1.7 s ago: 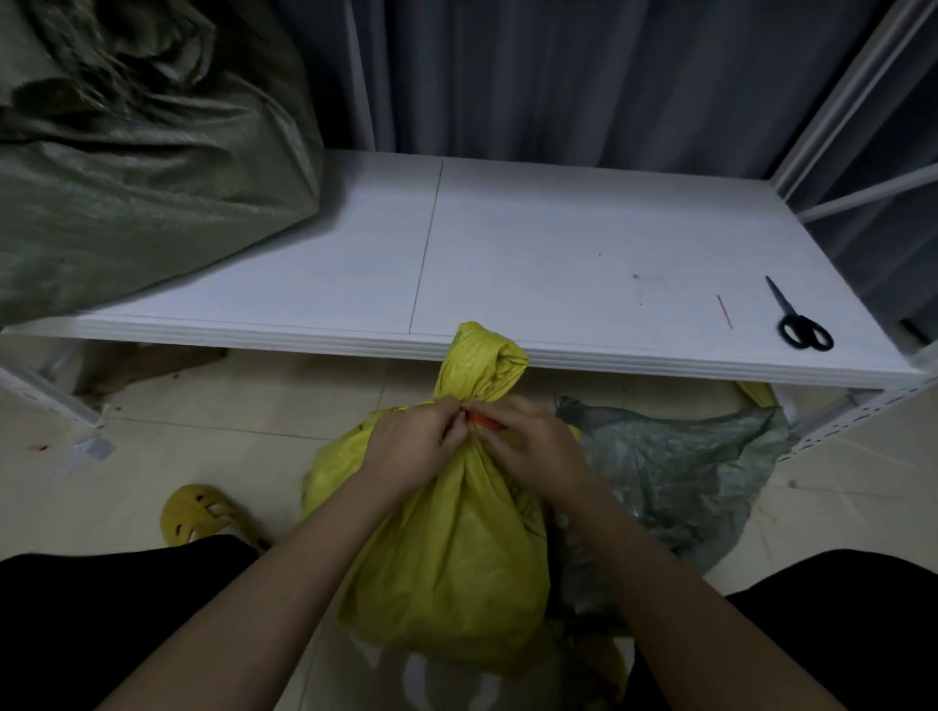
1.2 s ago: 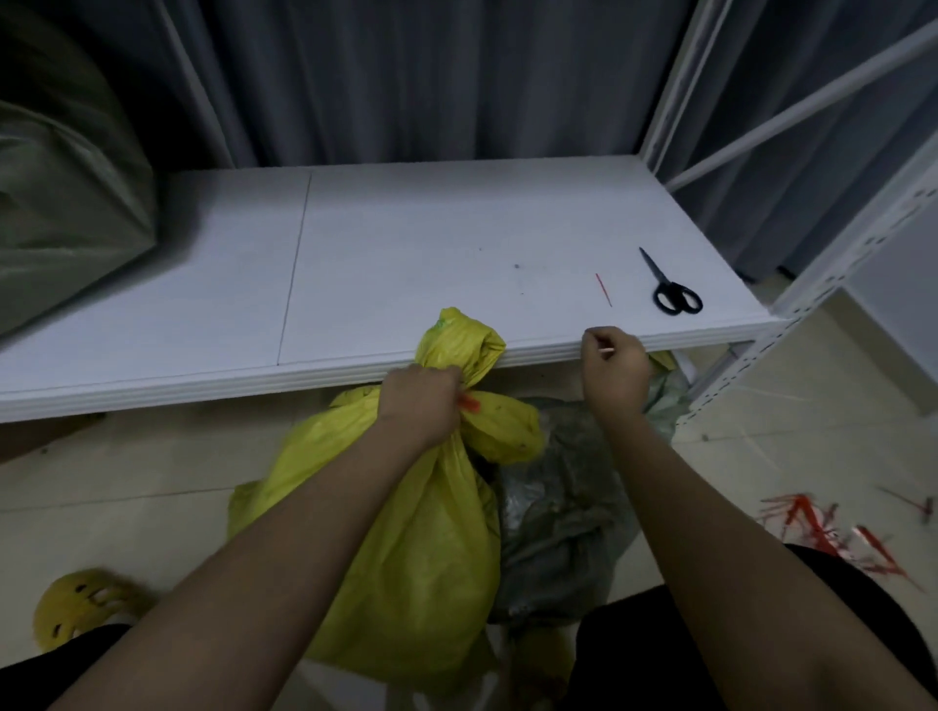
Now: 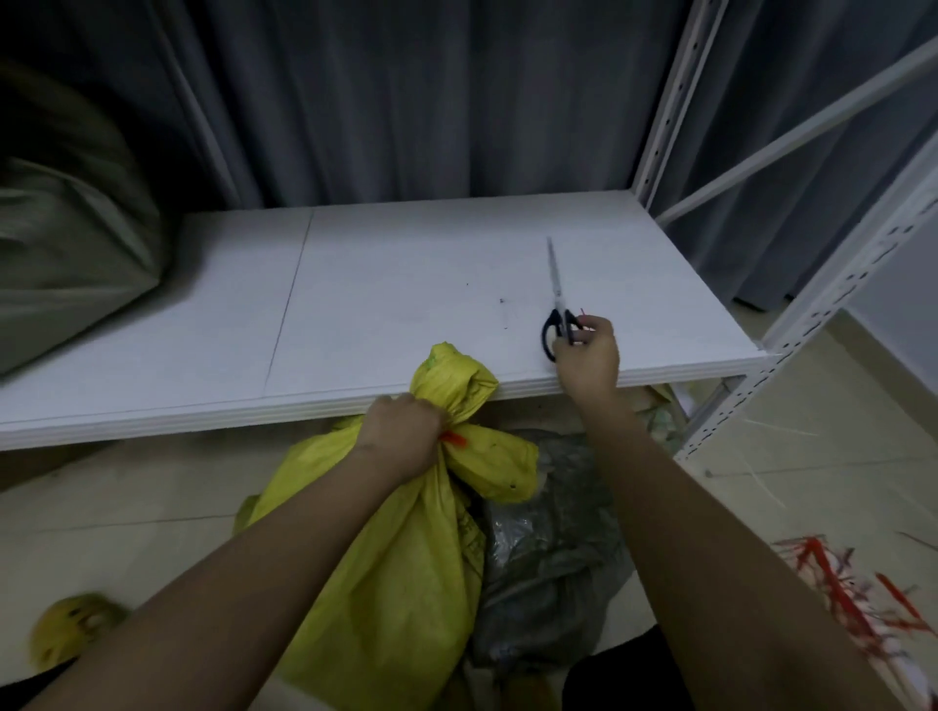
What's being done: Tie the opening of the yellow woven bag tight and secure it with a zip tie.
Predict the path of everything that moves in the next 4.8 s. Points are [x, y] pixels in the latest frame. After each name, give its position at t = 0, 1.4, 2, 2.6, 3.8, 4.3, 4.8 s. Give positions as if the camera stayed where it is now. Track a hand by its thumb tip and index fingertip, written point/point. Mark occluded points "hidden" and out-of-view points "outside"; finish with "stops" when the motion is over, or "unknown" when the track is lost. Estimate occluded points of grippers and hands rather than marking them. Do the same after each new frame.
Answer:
yellow woven bag: [388, 550] [367, 590] [367, 601] [357, 604] [363, 605] [358, 616] [365, 616]
black-handled scissors: [560, 309] [267, 480] [301, 500] [292, 513] [218, 706] [224, 672] [241, 678]
red zip tie: [453, 438] [205, 538] [245, 541] [221, 568] [188, 645] [178, 660] [193, 660]
left hand: [439, 424]/[440, 418] [236, 520]/[240, 547] [269, 526]/[269, 535] [246, 552]/[249, 567] [196, 620]/[212, 611] [183, 638]/[209, 627] [192, 647]/[214, 648]
right hand: [560, 337]/[575, 322] [262, 518]/[276, 507] [285, 525]/[296, 526] [270, 542]/[294, 543] outside [197, 669]/[259, 687] [207, 692]/[280, 698]

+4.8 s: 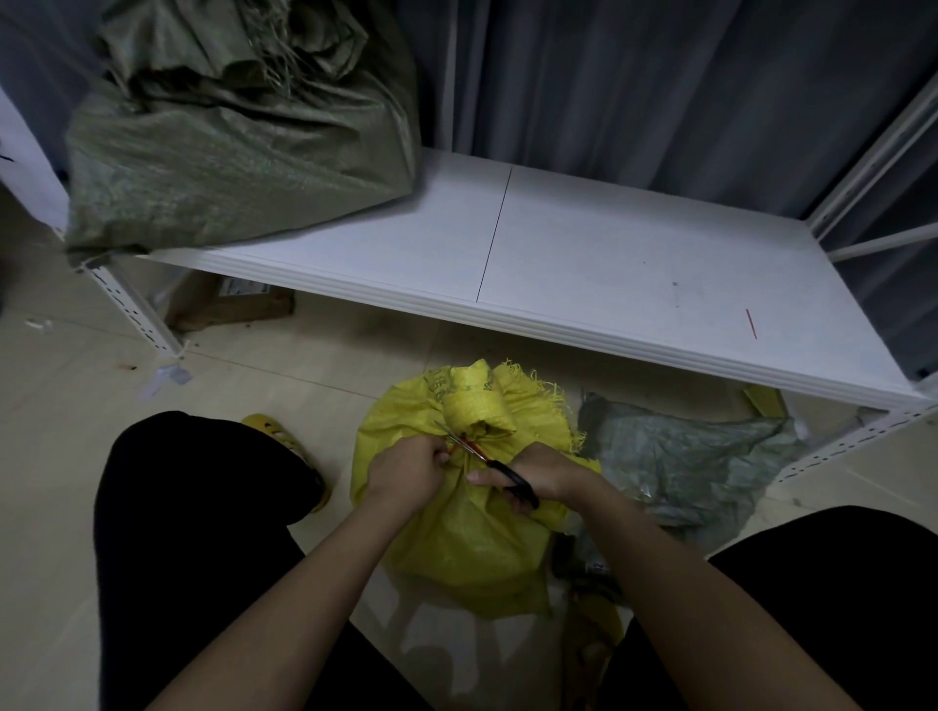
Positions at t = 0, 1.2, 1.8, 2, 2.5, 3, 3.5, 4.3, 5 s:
black-handled scissors: [495, 468] [495, 482] [508, 502] [515, 511] [532, 485] [622, 384] [738, 337] [805, 328] [802, 333]
red zip tie: [471, 444] [476, 465] [502, 465] stops
long red zip tie tail: hidden hidden [440, 419] [448, 415] [463, 380] [570, 339] [708, 316] [732, 327] [734, 325]
left hand: [442, 446]/[447, 455] [444, 461]/[448, 466] [433, 421]/[430, 427] [443, 417]/[440, 422] [457, 395]/[457, 396] [569, 347]/[561, 350] [711, 312]/[704, 315] [754, 307]/[744, 302] [701, 293]/[704, 293]
right hand: [465, 471]/[505, 496] [466, 483]/[506, 509] [487, 515]/[527, 541] [493, 525]/[547, 561] [517, 503]/[571, 523] [610, 399]/[664, 440] [735, 352]/[744, 364] [821, 337]/[822, 344] [747, 310]/[736, 307]

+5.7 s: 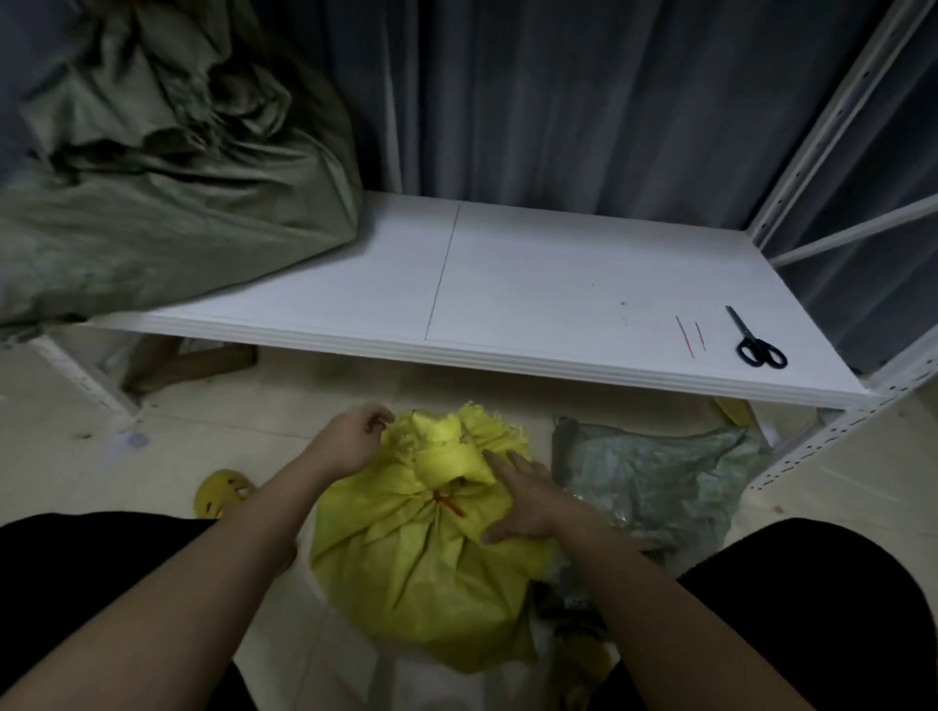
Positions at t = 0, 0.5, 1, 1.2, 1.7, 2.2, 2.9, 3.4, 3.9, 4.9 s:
yellow woven bag: [429, 545] [436, 543] [425, 559] [420, 557] [427, 514] [426, 417] [413, 292] [416, 265] [414, 263] [436, 236]
red zip tie: [447, 503] [435, 460] [408, 434] [398, 436] [360, 408] [278, 187] outside outside [360, 9] [385, 32]
left hand: [376, 429]/[391, 422] [442, 476]/[420, 440] [408, 448]/[408, 431] [399, 452]/[384, 439] [365, 419]/[356, 407] [326, 230]/[290, 221] outside [386, 123]/[350, 96] [382, 213]/[378, 157] [382, 160]/[397, 134]
right hand: [480, 537]/[486, 449] [430, 462]/[455, 425] [430, 486]/[463, 413] [428, 484]/[447, 432] [423, 443]/[419, 414] [444, 257]/[440, 226] outside [467, 122]/[483, 99] [400, 144]/[480, 58] [397, 206]/[437, 124]

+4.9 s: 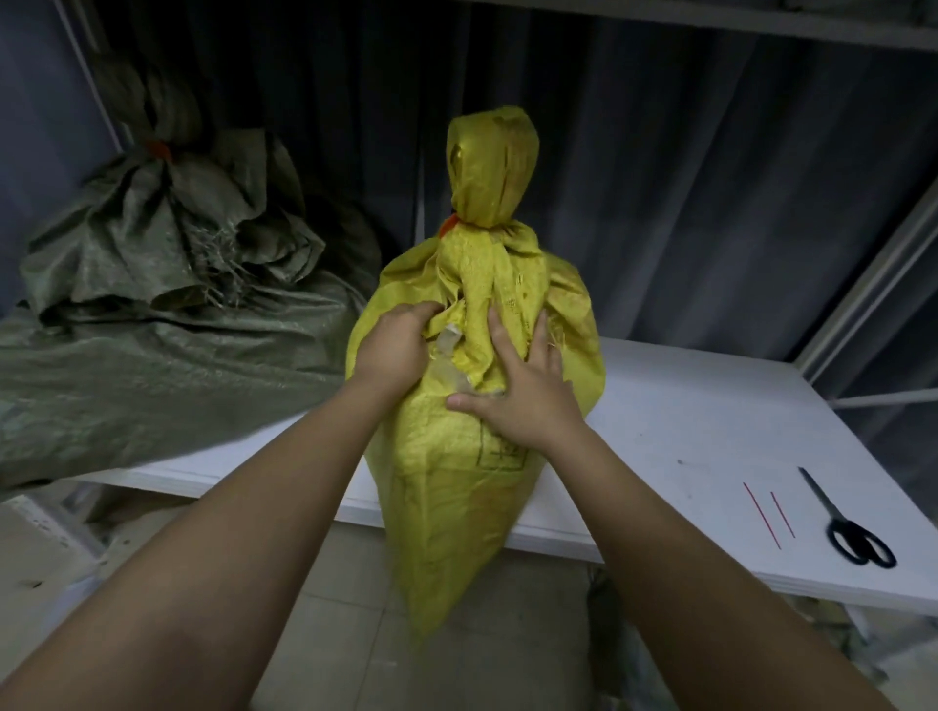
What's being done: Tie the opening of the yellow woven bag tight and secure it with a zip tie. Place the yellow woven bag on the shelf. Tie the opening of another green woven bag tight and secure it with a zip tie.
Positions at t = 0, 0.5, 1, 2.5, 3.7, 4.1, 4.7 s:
yellow woven bag: [469, 381] [462, 347] [466, 351] [519, 404] stops
small grey-green woven bag: [619, 652] [619, 652] [619, 652] outside outside outside outside
red zip tie: [448, 224] [443, 208] [437, 204] hidden hidden hidden hidden
left hand: [424, 329]/[442, 298] [464, 333]/[441, 292] [478, 396]/[480, 342] outside/[700, 703] [578, 692]/[586, 690] [599, 650]/[593, 673] [560, 645]/[562, 665]
right hand: [444, 397]/[493, 302] [459, 350]/[492, 290] [550, 450]/[549, 391] [796, 697]/[880, 702] outside outside outside

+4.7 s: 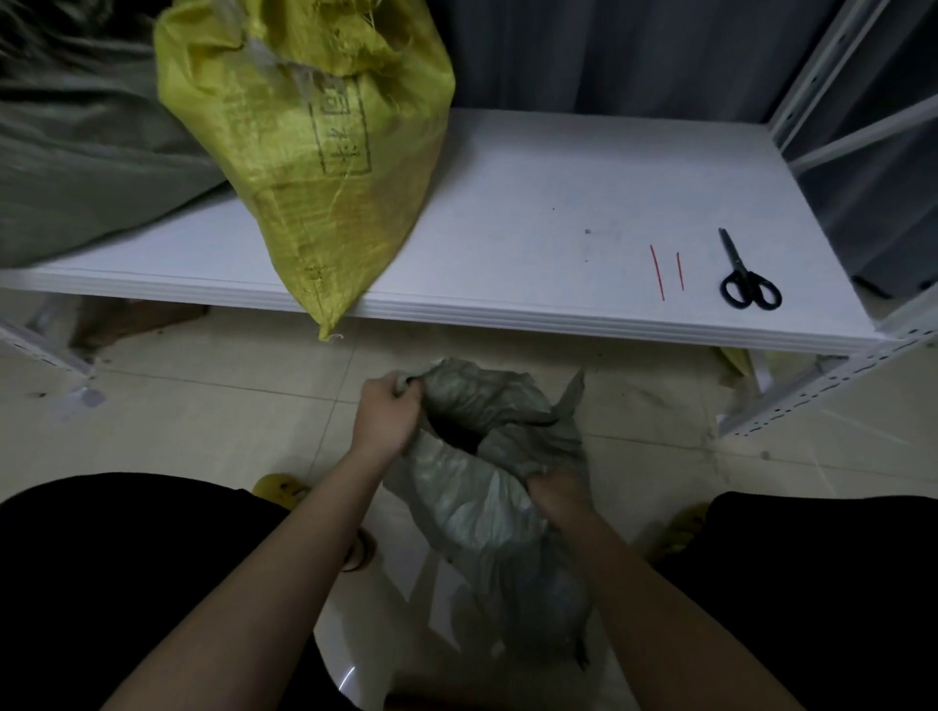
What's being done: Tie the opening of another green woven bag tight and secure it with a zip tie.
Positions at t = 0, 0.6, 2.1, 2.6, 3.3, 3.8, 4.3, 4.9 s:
left hand: [414, 378]/[420, 396] [385, 350]/[363, 355] [411, 386]/[370, 375] [400, 381]/[395, 389] [404, 429]/[402, 416] [387, 382]/[387, 377] [424, 422]/[411, 393] [414, 372]/[397, 386]
right hand: [532, 475]/[535, 478] [585, 444]/[596, 447] [613, 510]/[603, 499] [607, 472]/[612, 503] [653, 481]/[624, 463] [603, 452]/[609, 477] [645, 442]/[638, 425] [567, 460]/[600, 463]

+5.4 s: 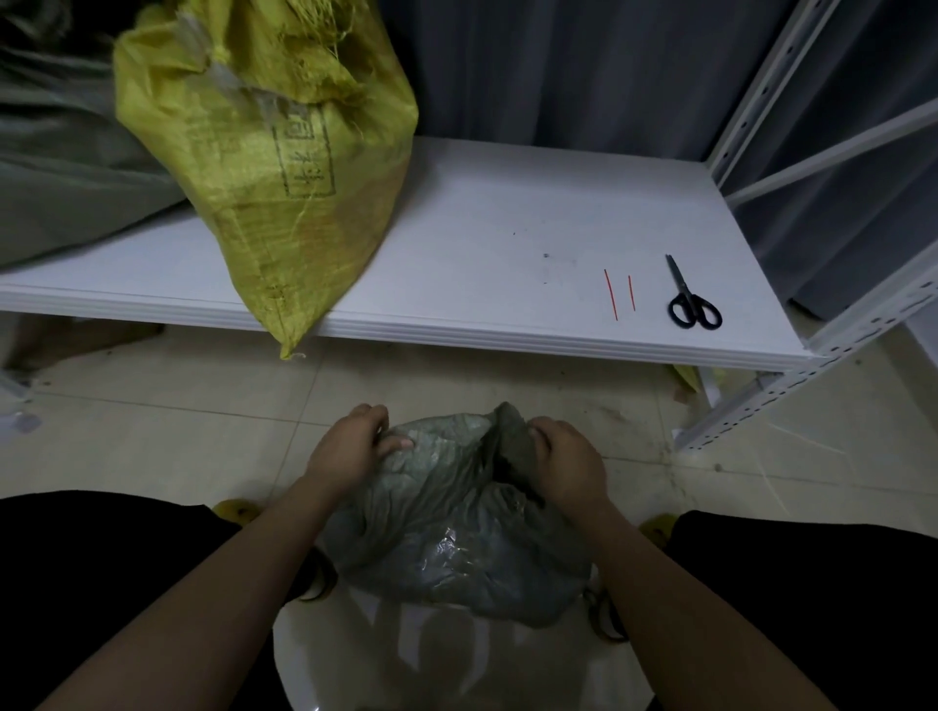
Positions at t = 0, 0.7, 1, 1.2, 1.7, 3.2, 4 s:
small grey-green woven bag: [454, 516] [457, 514] [458, 506] [472, 497] [469, 491] [485, 478] [483, 469]
left hand: [412, 442]/[379, 439] [414, 409]/[397, 419] [364, 386]/[364, 393] [376, 378]/[376, 405] [441, 402]/[392, 395] [463, 411]/[457, 428] [465, 384]/[474, 387]
right hand: [535, 426]/[528, 426] [491, 486]/[507, 435] [553, 444]/[550, 455] [568, 449]/[564, 453] [526, 467]/[542, 447] [509, 446]/[537, 414] [535, 391]/[522, 399]

